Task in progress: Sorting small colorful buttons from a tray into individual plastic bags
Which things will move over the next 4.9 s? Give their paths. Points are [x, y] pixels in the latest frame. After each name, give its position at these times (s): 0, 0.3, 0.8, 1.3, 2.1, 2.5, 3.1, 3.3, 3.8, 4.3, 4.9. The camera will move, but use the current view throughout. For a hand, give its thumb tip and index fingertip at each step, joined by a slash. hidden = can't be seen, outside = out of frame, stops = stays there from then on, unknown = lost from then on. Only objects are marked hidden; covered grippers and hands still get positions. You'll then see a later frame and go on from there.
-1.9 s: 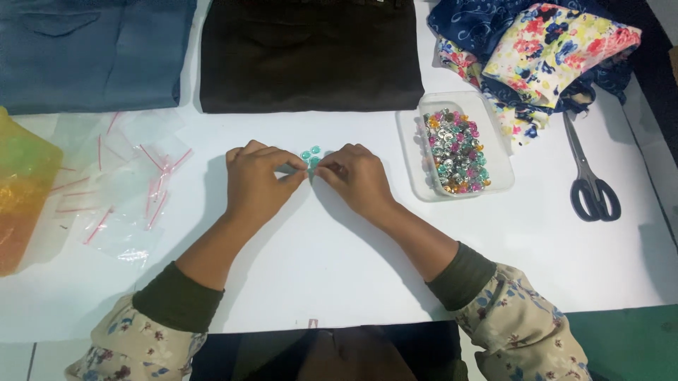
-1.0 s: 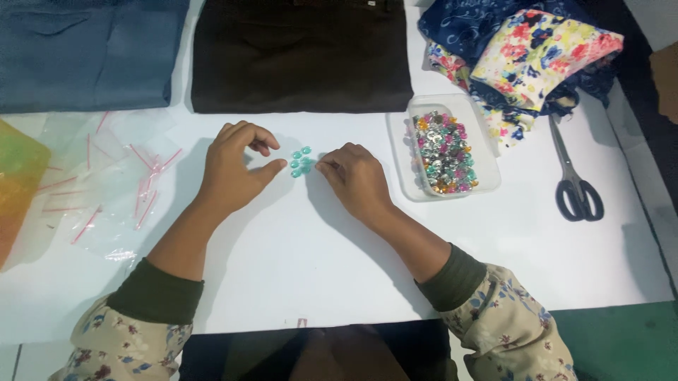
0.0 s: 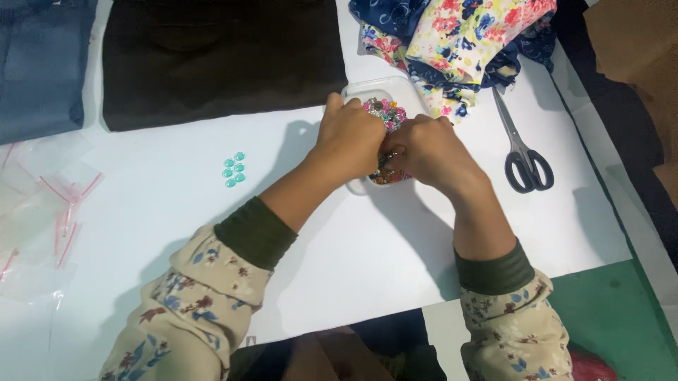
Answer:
teal button: hidden hidden hidden hidden hidden [384, 141] [276, 181] [250, 187] [242, 187] stops
teal button: hidden hidden hidden hidden hidden [377, 143] [226, 192] stops
left hand: [367, 150]/[372, 148] [367, 141]/[372, 143] [369, 143]/[376, 143] [362, 142]/[374, 136] [366, 153]/[388, 120] [368, 149]/[393, 105] [214, 201]/[214, 175] [225, 205]/[216, 190] [218, 200]/[201, 188] [23, 229]/outside [6, 290]/outside
right hand: [390, 166]/[387, 154] [398, 146]/[390, 144] [394, 141]/[387, 135] [383, 155]/[378, 146] [383, 157]/[386, 142] [386, 149]/[387, 131] [277, 182]/[271, 175] [254, 191]/[247, 183] [249, 193]/[241, 181] [175, 224]/[147, 231] [36, 279]/[25, 254]

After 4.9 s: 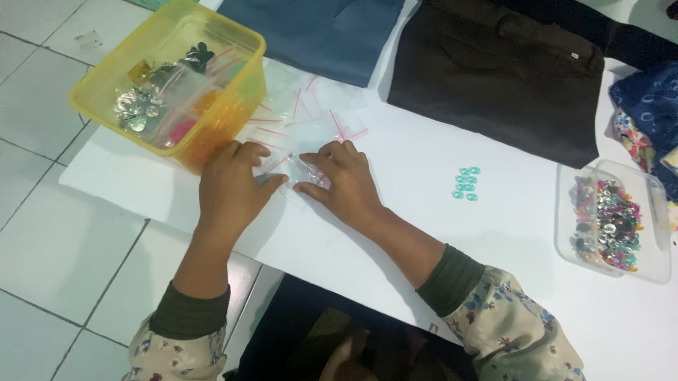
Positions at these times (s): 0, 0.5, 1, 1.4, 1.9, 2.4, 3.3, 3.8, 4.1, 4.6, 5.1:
small clear zip bag with red seal: [293, 182] [293, 182] [313, 177] [385, 174] [504, 121] [477, 139] [459, 165] [453, 155] [446, 146] [445, 149] [458, 161]
teal button: [458, 195] [458, 195] [458, 195] [458, 195] [458, 195] [458, 195] [458, 195] [458, 195] [456, 199] [456, 198] [473, 157]
left hand: [279, 179]/[266, 155] [276, 175]/[267, 174] [290, 172]/[278, 172] [384, 171]/[376, 166] [510, 123]/[505, 106] [479, 136]/[463, 134] [477, 191]/[467, 167] [463, 168]/[473, 133] [458, 164]/[466, 129] [460, 165]/[465, 133] [478, 181]/[475, 150]
right hand: [301, 183]/[305, 161] [299, 180]/[302, 161] [316, 166]/[317, 147] [389, 154]/[390, 151] [504, 118]/[503, 114] [497, 133]/[506, 110] [468, 176]/[469, 165] [486, 162]/[484, 156] [461, 198]/[460, 197] [463, 201]/[461, 200] [488, 164]/[485, 149]

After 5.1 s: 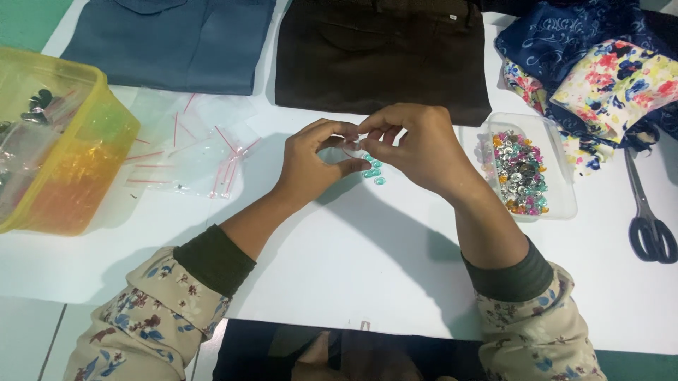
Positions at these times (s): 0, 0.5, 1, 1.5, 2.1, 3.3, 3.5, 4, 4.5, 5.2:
teal button: [379, 180] [381, 178] [371, 162] [359, 141] hidden hidden hidden hidden hidden hidden
left hand: [370, 164]/[358, 133] [365, 157]/[355, 127] [364, 158]/[357, 128] [370, 163]/[358, 128] [368, 164]/[358, 126] [367, 164]/[355, 116] stops
right hand: [369, 145]/[362, 131] [386, 173]/[390, 169] [386, 172]/[391, 171] [370, 149]/[366, 138] [373, 147]/[372, 137] [371, 144]/[368, 132] [381, 140]/[377, 133] [380, 169]/[387, 176] [385, 170]/[389, 166] [378, 139]/[380, 131]

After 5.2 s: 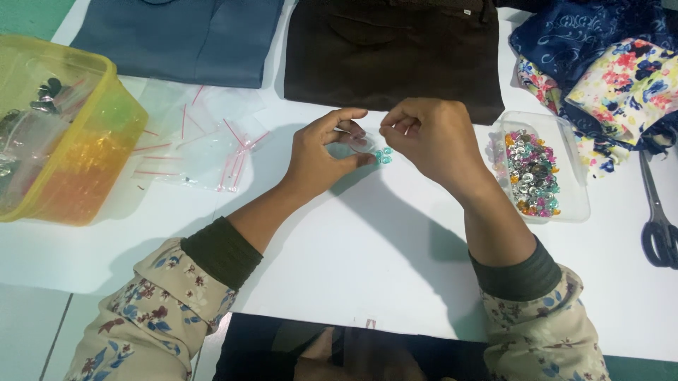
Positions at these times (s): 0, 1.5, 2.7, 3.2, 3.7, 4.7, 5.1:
right hand: [388, 134]/[390, 126] [374, 133]/[370, 119] [366, 138]/[366, 128] [388, 146]/[389, 138] [387, 148]/[387, 141] [390, 161]/[384, 158] [387, 141]/[381, 131]

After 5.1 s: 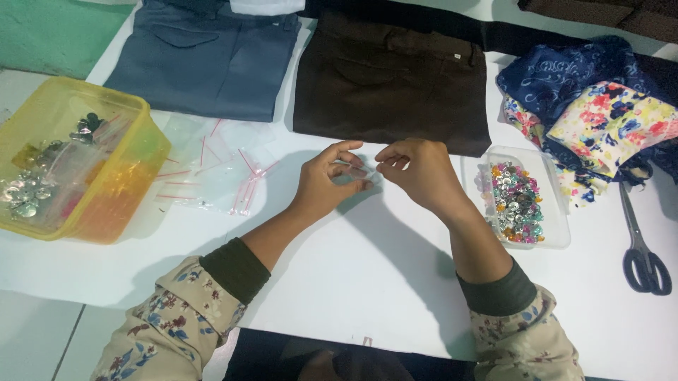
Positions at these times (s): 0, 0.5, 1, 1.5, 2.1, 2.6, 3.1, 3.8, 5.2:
small clear zip bag with red seal: [357, 173] [356, 174] [362, 180] [363, 186] [315, 158] [181, 195] outside [107, 109] hidden
left hand: [372, 187]/[361, 145] [373, 187]/[359, 136] [361, 196]/[374, 148] [373, 183]/[388, 184] [314, 154]/[319, 150] [193, 204]/[196, 197] [26, 156]/outside [103, 130]/[97, 110] [177, 102]/[189, 97]
right hand: [386, 168]/[381, 159] [387, 175]/[371, 164] [370, 169]/[371, 163] [365, 164]/[367, 151] [321, 165]/[326, 136] [175, 170]/[183, 163] outside/[7, 102] [127, 120]/[101, 89] [314, 133]/[304, 140]

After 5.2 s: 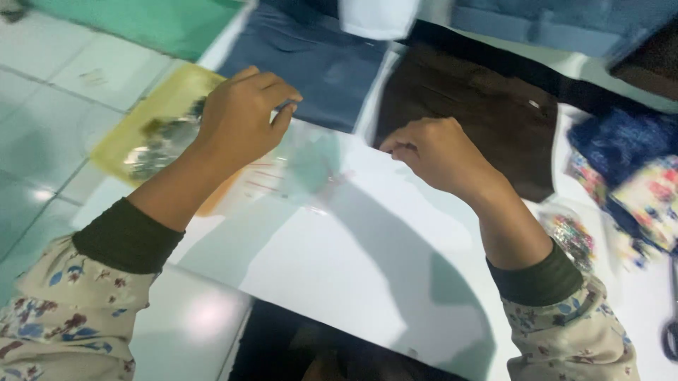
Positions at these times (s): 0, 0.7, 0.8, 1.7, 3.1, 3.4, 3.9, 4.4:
left hand: [287, 104]/[298, 101] [557, 233]/[564, 232] [560, 241]/[566, 235] [564, 240]/[568, 238] [565, 230]/[570, 228] [562, 227]/[565, 228] [570, 234]/[580, 234] [561, 252]/[569, 247]
right hand: [394, 149]/[382, 153] [602, 241]/[598, 228] [603, 243]/[600, 229] [596, 260]/[592, 253] [601, 249]/[596, 234] [592, 252]/[585, 238] [610, 247]/[606, 236] [598, 263]/[595, 250]

